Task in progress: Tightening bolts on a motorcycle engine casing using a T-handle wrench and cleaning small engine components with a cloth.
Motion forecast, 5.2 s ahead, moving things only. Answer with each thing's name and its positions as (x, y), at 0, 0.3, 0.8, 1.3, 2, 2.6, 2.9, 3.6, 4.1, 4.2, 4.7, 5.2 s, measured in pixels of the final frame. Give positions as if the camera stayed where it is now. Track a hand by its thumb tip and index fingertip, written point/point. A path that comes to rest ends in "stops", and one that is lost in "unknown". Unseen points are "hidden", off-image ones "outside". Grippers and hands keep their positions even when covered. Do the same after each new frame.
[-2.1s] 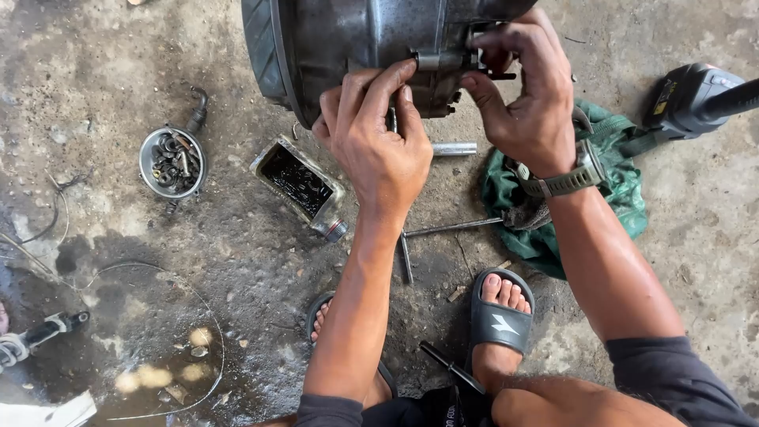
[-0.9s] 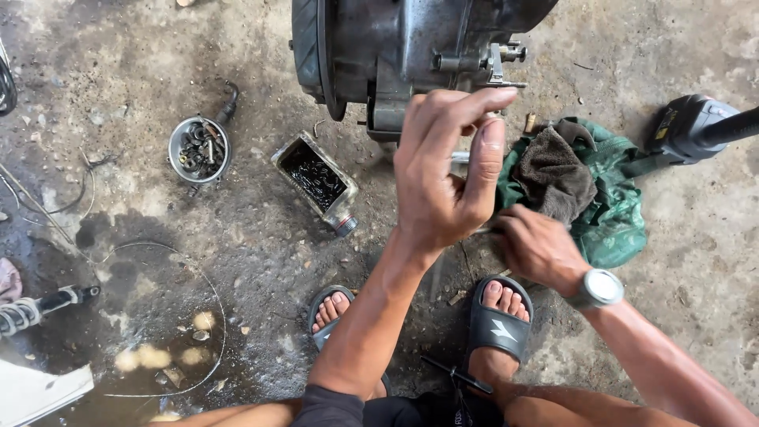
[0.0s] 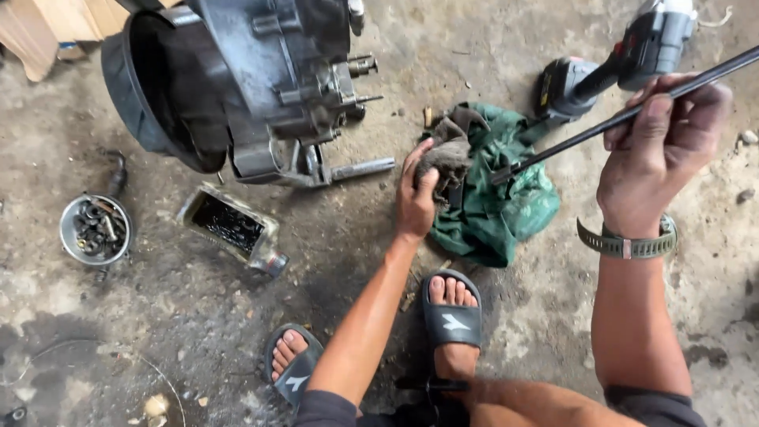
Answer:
steel T-handle socket wrench: (652, 107) (628, 53) (651, 77) (569, 56) (524, 44) (496, 53) (489, 52) (490, 59) (495, 48) (502, 47) (515, 47) (517, 41)
brown-gray cleaning rag: (446, 161) (505, 161) (472, 186) (448, 182) stops
left hand: (431, 171)/(432, 144) (501, 159)/(481, 148) (459, 176)/(451, 182) (405, 124)/(410, 98) (388, 98)/(404, 87) (348, 119)/(281, 107) (363, 112)/(284, 103) (380, 84)/(280, 105) (374, 78)/(271, 108) (380, 75)/(273, 107) (378, 73)/(280, 107) (373, 75)/(275, 108)
right hand: (662, 91)/(666, 92) (578, 81)/(582, 83) (734, 44)/(694, 53) (583, 45)/(585, 45) (535, 37)/(535, 43) (522, 33)/(519, 46) (511, 37)/(510, 40) (511, 47)/(500, 54) (514, 45)/(514, 27) (512, 42)/(508, 35) (511, 45)/(514, 42) (500, 51)/(499, 34)

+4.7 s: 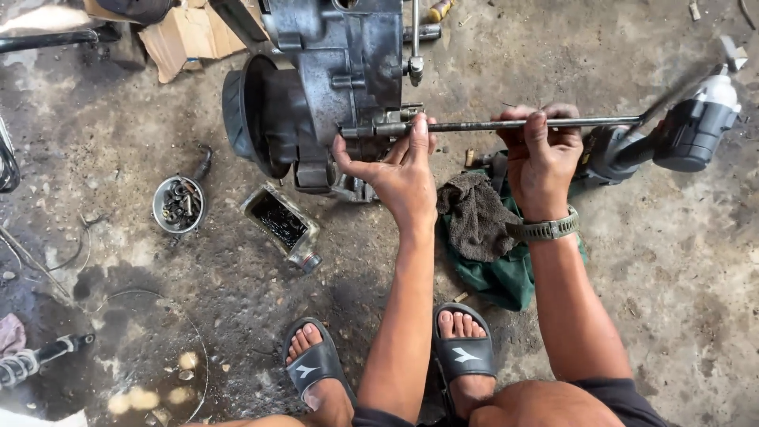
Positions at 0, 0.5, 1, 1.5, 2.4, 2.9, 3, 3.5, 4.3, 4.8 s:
right hand: (539, 114)/(543, 111) (527, 118)/(530, 104) (537, 109)/(538, 115) (524, 120)/(524, 108) (557, 107)/(537, 83) (648, 123)/(633, 99) (645, 114)/(627, 99) (639, 94)/(627, 73) (600, 143)/(594, 107) (654, 94)/(604, 113)

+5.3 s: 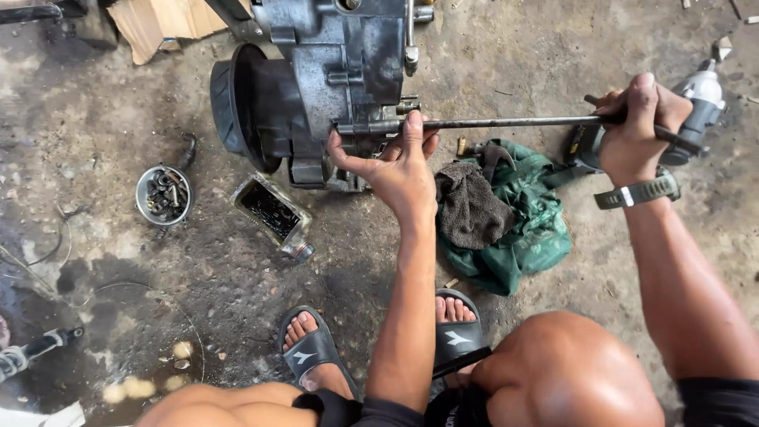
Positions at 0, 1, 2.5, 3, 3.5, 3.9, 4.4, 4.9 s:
steel T-handle socket wrench: (510, 122) (528, 129) (525, 129) (529, 126) (519, 119) (514, 118) (512, 124) (512, 126)
left hand: (413, 118)/(336, 130) (437, 125)/(340, 140) (624, 94)/(649, 105) (621, 88)/(622, 111) (611, 80)/(610, 124) (610, 84)/(627, 120) (603, 92)/(623, 137) (615, 91)/(613, 83)
right hand: (644, 78)/(620, 103) (637, 85)/(612, 115) (642, 95)/(612, 126) (640, 82)/(609, 111) (628, 75)/(627, 110) (619, 81)/(629, 107) (615, 86)/(596, 116) (634, 92)/(631, 127)

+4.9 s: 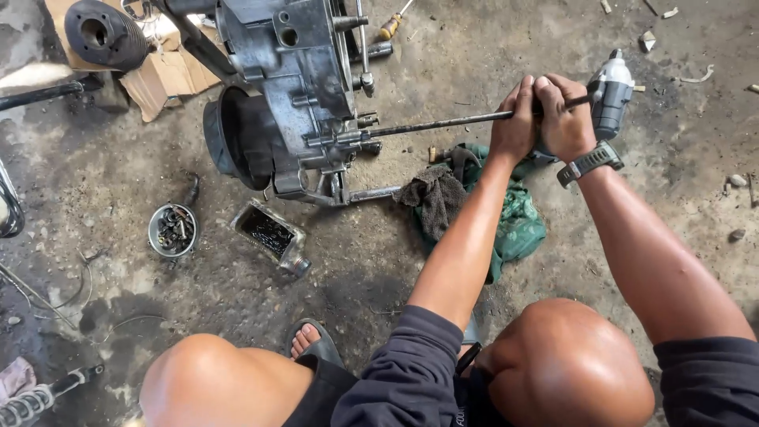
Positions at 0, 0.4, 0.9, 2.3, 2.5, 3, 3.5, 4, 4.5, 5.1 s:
left hand: (525, 81)/(531, 77) (526, 75)/(546, 71) (525, 81)/(529, 99) (527, 89)/(542, 100) (527, 81)/(532, 102) (532, 77)/(541, 93) (523, 84)/(536, 99) (514, 84)/(530, 114) (519, 84)/(532, 114) (518, 90)/(544, 119)
right hand: (538, 79)/(543, 107) (537, 81)/(517, 84) (535, 77)/(544, 106) (538, 81)/(533, 108) (540, 81)/(551, 104) (547, 80)/(533, 97) (534, 80)/(542, 106) (532, 76)/(542, 101) (537, 74)/(539, 97) (536, 80)/(528, 100)

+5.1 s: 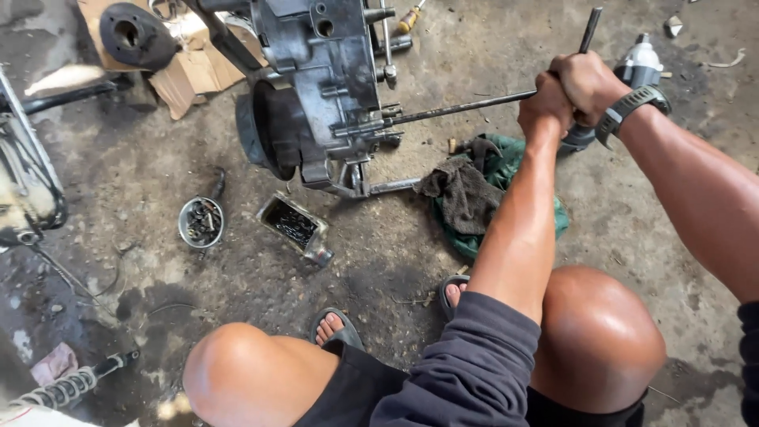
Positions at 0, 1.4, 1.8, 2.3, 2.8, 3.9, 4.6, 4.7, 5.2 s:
steel T-handle socket wrench: (472, 106) (502, 188) (480, 197) stops
brown-gray cleaning rag: (458, 193) (457, 185) (447, 199) (341, 128) (390, 147) (416, 198) (440, 184) (438, 187) (458, 163)
left hand: (540, 77)/(565, 106) (452, 201)/(441, 195) (425, 196)/(432, 196) (342, 196)/(360, 190) (352, 191)/(374, 182) (400, 183)/(422, 177) (453, 172)/(461, 164) (452, 176)/(465, 175) (438, 184)/(472, 180)
right hand: (558, 66)/(549, 88) (537, 219)/(536, 207) (497, 241)/(488, 191) (355, 139)/(347, 126) (399, 143)/(410, 135) (414, 236)/(403, 204) (441, 208)/(440, 164) (439, 221)/(438, 175) (470, 171)/(466, 166)

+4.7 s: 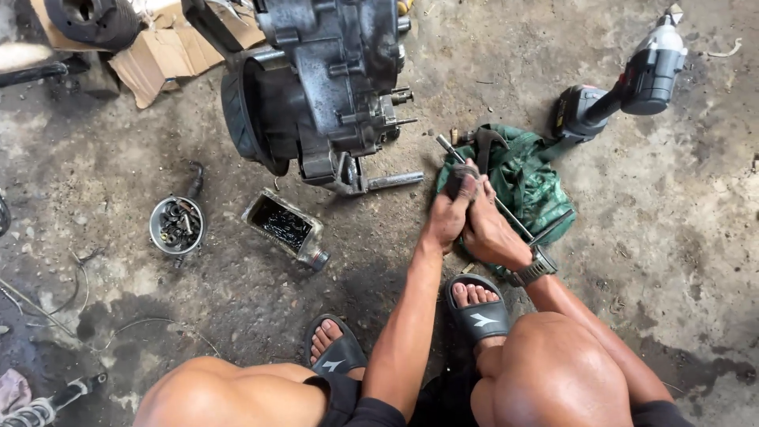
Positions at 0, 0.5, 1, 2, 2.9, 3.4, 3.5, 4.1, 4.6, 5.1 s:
brown-gray cleaning rag: (463, 181) (482, 155) (440, 178) (435, 194) (435, 195) (363, 241) (332, 230) (145, 216) (156, 260) (174, 253)
left hand: (482, 170)/(490, 168) (460, 178)/(494, 174) (429, 185)/(447, 170) (416, 180)/(434, 174) (417, 173)/(440, 176) (367, 216)/(362, 217) (343, 219)/(334, 223) (140, 189)/(123, 164) (155, 237)/(160, 244) (175, 241)/(175, 238)
right hand: (460, 219)/(460, 169) (496, 164)/(489, 158) (439, 208)/(443, 175) (433, 232)/(417, 199) (434, 204)/(430, 177) (369, 241)/(355, 216) (360, 244)/(350, 223) (320, 241)/(323, 242) (299, 205)/(292, 207) (292, 224)/(295, 218)

